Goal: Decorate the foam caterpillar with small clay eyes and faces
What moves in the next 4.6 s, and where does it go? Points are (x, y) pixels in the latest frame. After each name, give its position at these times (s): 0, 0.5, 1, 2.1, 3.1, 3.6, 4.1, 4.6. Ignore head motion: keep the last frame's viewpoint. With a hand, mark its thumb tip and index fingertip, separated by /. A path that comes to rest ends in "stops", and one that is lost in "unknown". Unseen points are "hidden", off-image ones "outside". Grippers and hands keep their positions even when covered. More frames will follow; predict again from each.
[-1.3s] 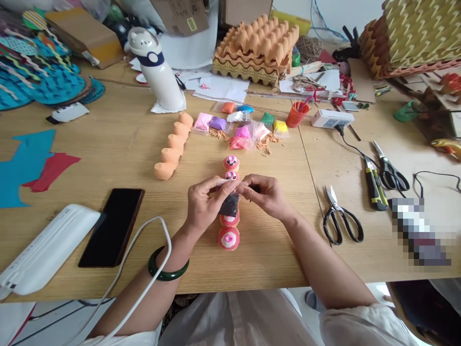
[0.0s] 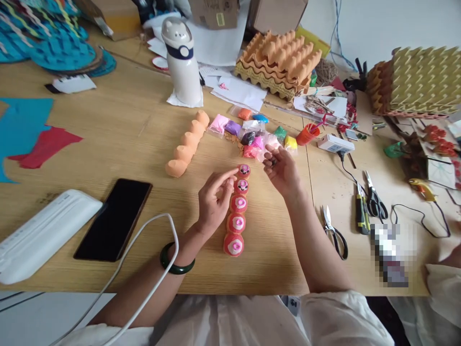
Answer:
small lump of black clay: (274, 160) (261, 193) (259, 191) (261, 193) (251, 192) (249, 191) stops
left hand: (233, 180)/(239, 171) (250, 195)/(255, 187) (251, 196)/(253, 196) (246, 192)/(249, 191) (253, 196)/(251, 195) (251, 195)/(250, 194) (248, 193)/(247, 193) (250, 194)/(247, 196)
right hand: (274, 142)/(267, 147) (264, 194)/(260, 181) (260, 195)/(260, 178) (263, 197)/(262, 178) (297, 186)/(275, 174) (294, 197)/(273, 174) (303, 182)/(277, 168) (290, 205)/(260, 174)

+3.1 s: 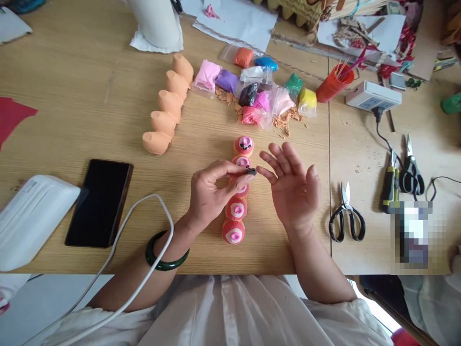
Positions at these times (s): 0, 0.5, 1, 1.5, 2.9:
left hand: (252, 176)/(250, 174) (251, 174)/(250, 173) (247, 172)/(245, 171) (249, 173)/(246, 176) (252, 174)/(245, 182)
right hand: (316, 161)/(284, 145) (310, 179)/(280, 144) (325, 154)/(287, 135) (303, 191)/(261, 146) (258, 227)/(255, 150)

